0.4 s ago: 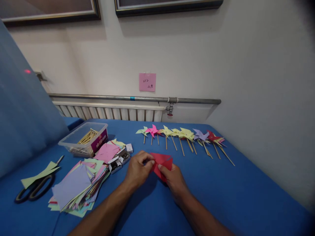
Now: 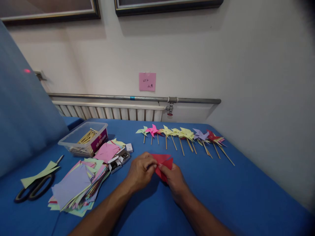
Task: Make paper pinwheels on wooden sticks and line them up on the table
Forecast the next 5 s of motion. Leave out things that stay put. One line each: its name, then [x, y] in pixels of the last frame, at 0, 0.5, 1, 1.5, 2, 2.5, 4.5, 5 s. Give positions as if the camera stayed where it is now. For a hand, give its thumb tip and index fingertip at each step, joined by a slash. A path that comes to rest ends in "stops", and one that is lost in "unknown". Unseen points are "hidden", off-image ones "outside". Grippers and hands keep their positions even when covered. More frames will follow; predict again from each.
red paper pinwheel: [161, 165] [161, 165] [162, 163] [161, 163] [159, 164] [157, 165] [158, 159] [159, 163]
left hand: [154, 164]/[158, 168] [155, 164]/[159, 169] [154, 165]/[160, 168] [148, 156]/[152, 160] [157, 165]/[153, 167] [156, 168]/[157, 167] [160, 160]/[156, 160] [157, 164]/[155, 165]

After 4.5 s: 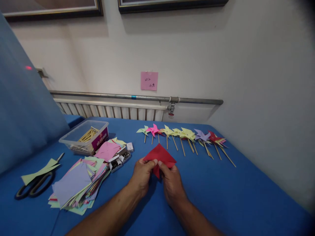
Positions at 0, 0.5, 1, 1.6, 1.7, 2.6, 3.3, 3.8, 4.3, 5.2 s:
red paper pinwheel: [159, 159] [160, 163] [159, 164] [159, 163] [159, 162] [161, 164] [161, 164] [161, 163] [160, 163] [156, 166]
left hand: [161, 160]/[157, 160] [158, 164]/[155, 165] [157, 166]/[154, 167] [160, 164]/[156, 166] [159, 163]/[155, 164] [154, 165]/[157, 169] [153, 166]/[157, 170] [152, 166]/[156, 170] [153, 156]/[151, 161] [156, 170]/[156, 169]

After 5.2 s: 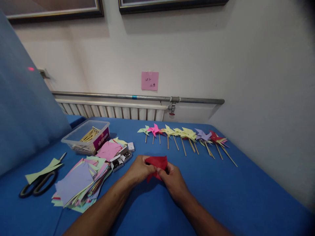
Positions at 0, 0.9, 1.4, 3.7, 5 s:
red paper pinwheel: [157, 165] [155, 159] [159, 159] [161, 162] [160, 163]
left hand: [157, 169]/[157, 169] [155, 160]/[152, 161] [161, 160]/[157, 161] [160, 159]/[155, 160] [154, 157]/[153, 158]
right hand: [156, 168]/[151, 164] [159, 164]/[155, 159] [159, 160]/[157, 158] [160, 161]/[159, 163] [159, 163]/[158, 164]

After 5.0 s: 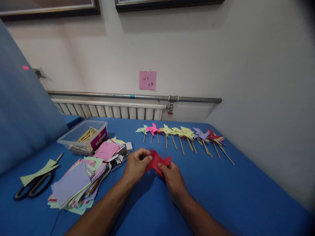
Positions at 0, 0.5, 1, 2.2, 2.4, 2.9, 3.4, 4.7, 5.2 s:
left hand: [152, 156]/[151, 158] [153, 161]/[157, 164] [152, 163]/[156, 167] [155, 163]/[155, 166] [153, 162]/[156, 165] [157, 163]/[153, 164] [155, 164]/[152, 166] [136, 143]/[134, 142] unknown

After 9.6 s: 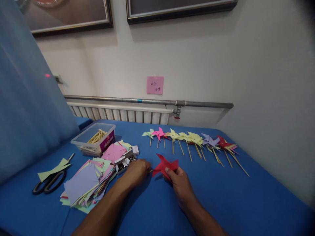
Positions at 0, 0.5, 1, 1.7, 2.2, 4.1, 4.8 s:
left hand: [147, 170]/[149, 174] [154, 165]/[158, 170] [160, 166]/[163, 166] [162, 167]/[163, 169] [161, 167]/[162, 171] [160, 167]/[161, 170] [160, 167]/[159, 168]

